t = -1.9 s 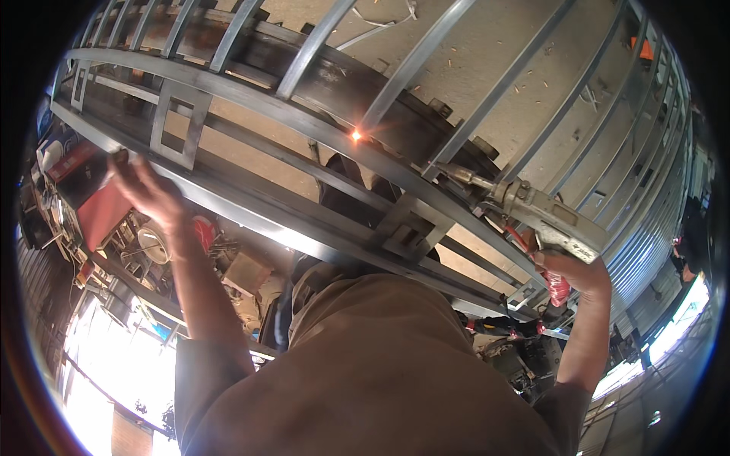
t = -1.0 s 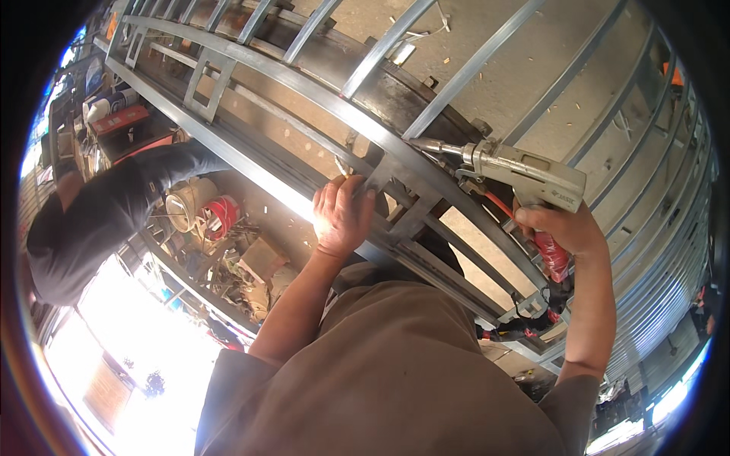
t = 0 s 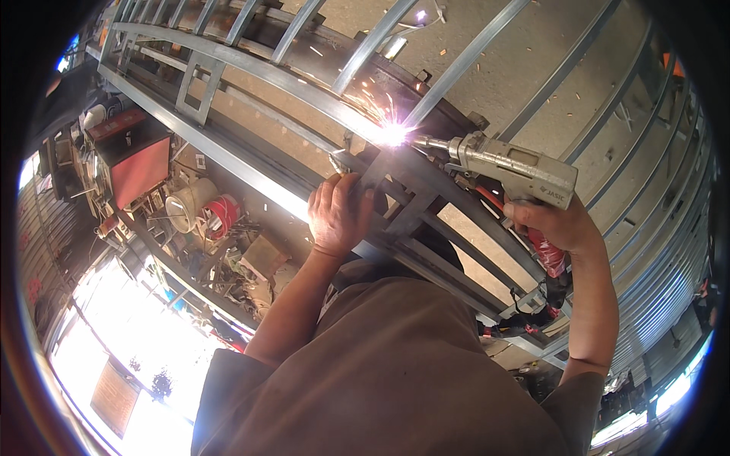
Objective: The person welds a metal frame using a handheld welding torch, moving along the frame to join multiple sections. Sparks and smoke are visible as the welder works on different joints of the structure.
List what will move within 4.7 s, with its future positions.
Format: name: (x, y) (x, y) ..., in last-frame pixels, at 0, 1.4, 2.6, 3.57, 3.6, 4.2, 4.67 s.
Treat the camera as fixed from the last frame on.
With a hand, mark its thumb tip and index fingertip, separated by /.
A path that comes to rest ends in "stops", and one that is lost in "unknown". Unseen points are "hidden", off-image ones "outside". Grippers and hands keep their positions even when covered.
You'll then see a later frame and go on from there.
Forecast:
silver handheld laser welding torch: (520, 169) (524, 176) (527, 173) (552, 218) stops
white cigarette: (335, 165) (333, 164) (320, 159) (315, 159) stops
left hand: (366, 192)/(353, 173) (365, 191)/(351, 173) (357, 182)/(341, 166) (353, 179)/(337, 164) stops
right hand: (507, 210)/(505, 186) (511, 217)/(511, 194) (516, 214)/(512, 186) (540, 255)/(538, 222) stops

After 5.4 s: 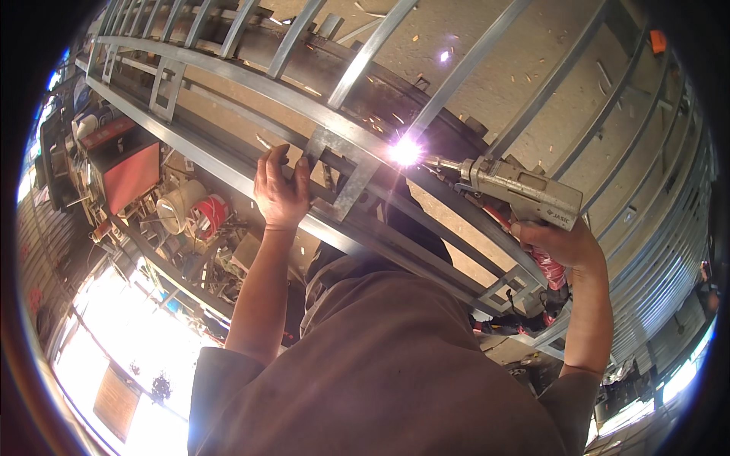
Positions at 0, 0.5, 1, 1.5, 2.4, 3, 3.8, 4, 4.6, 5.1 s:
silver handheld laser welding torch: (527, 189) (570, 231) (557, 220) (554, 218) (554, 222) (555, 223) (559, 227) (562, 232) (558, 234) (559, 238)
white cigarette: (263, 141) (266, 143) (267, 165) (264, 161) stops
left hand: (302, 160)/(286, 146) (306, 162)/(288, 146) (314, 170)/(292, 159) (309, 166)/(289, 155) stops
right hand: (514, 230)/(513, 200) (553, 267)/(555, 251) (544, 256)/(542, 233) (543, 254)/(539, 224) (542, 257)/(539, 232) (543, 260)/(540, 233) (548, 265)/(545, 236) (550, 270)/(546, 240) (544, 269)/(542, 234) (546, 274)/(545, 232)

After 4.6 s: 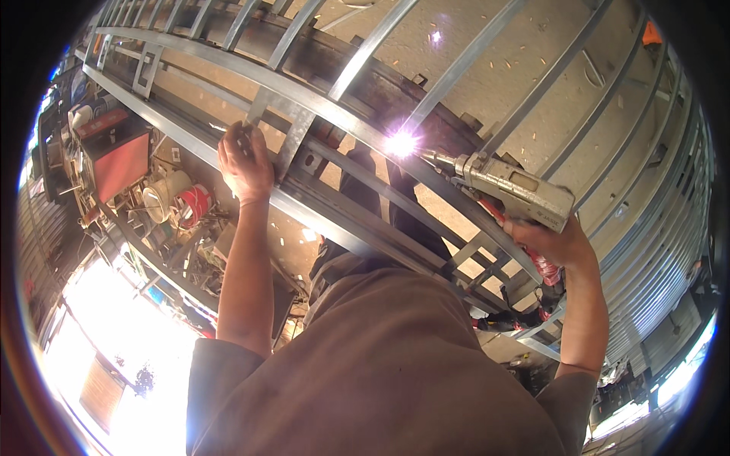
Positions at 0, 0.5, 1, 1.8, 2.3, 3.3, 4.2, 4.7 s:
silver handheld laser welding torch: (521, 189) (523, 194) (514, 191) (579, 220) (574, 229) (523, 185) (518, 176) (518, 176)
white cigarette: (217, 128) (217, 128) (217, 126) hidden hidden (298, 205) (348, 199) (353, 201)
right hand: (507, 229)/(504, 192) (510, 234)/(508, 190) (502, 228)/(497, 177) (568, 259)/(569, 235) (563, 277)/(564, 252) (514, 213)/(510, 194) (509, 204)/(504, 197) (508, 205)/(504, 201)

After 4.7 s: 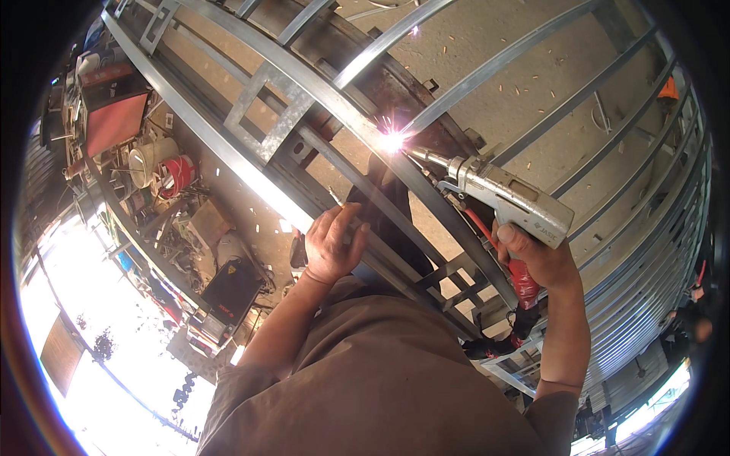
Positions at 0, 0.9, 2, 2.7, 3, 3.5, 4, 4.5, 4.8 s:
silver handheld laser welding torch: (517, 199) (518, 203) (522, 208) (529, 216) (530, 215) (524, 213) stops
right hand: (502, 228)/(496, 223) (502, 232)/(498, 219) (503, 241)/(501, 221) (514, 247)/(510, 222) (512, 245)/(507, 223) (506, 244)/(503, 225) stops

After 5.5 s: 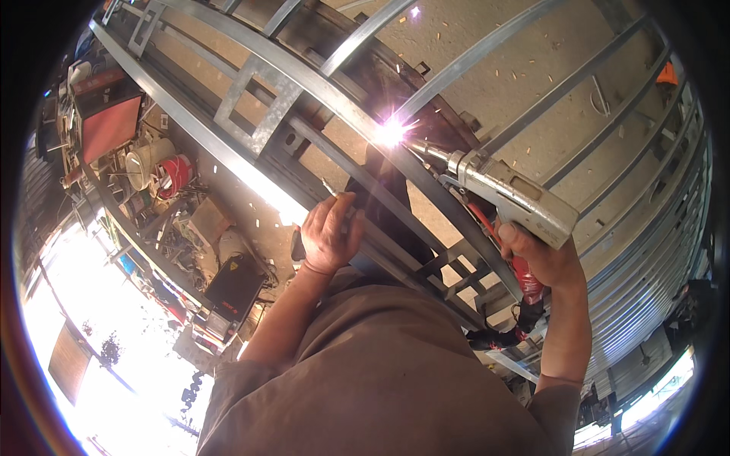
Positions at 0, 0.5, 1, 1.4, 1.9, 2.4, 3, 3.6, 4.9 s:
silver handheld laser welding torch: (518, 196) (518, 196) (518, 196) (534, 192) (387, 155) (269, 143) (264, 140) (272, 136) (302, 179)
white cigarette: (328, 187) (329, 187) (329, 187) (331, 185) (196, 131) (179, 94) (183, 91) stops
right hand: (502, 231)/(499, 209) (501, 231)/(499, 206) (501, 231)/(499, 205) (516, 234)/(511, 206) (371, 215)/(375, 130) (280, 178)/(267, 110) (271, 170)/(265, 109) (294, 174)/(268, 105) (313, 211)/(303, 154)

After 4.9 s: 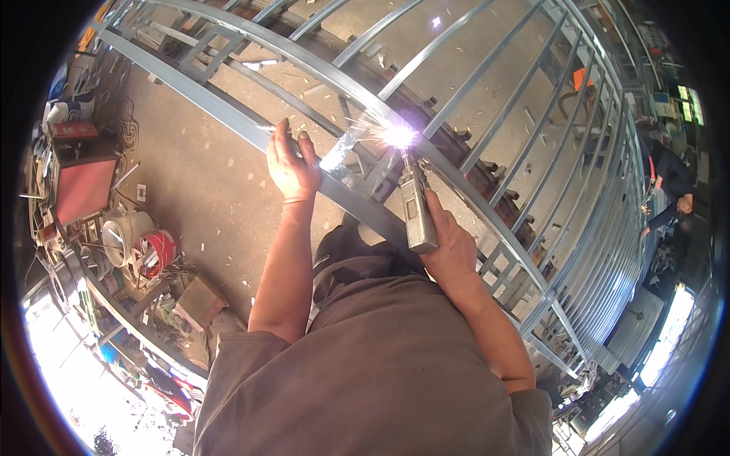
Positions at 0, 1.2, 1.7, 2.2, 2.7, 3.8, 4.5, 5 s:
silver handheld laser welding torch: (417, 210) (417, 174) (412, 170) (412, 174) (415, 178) (449, 206) (452, 210) (497, 254)
right hand: (420, 236)/(429, 188) (416, 206)/(409, 189) (413, 203)/(406, 191) (413, 206)/(405, 193) (418, 212)/(411, 198) (451, 236)/(447, 222) (455, 241)/(450, 225) (486, 283)/(490, 247)

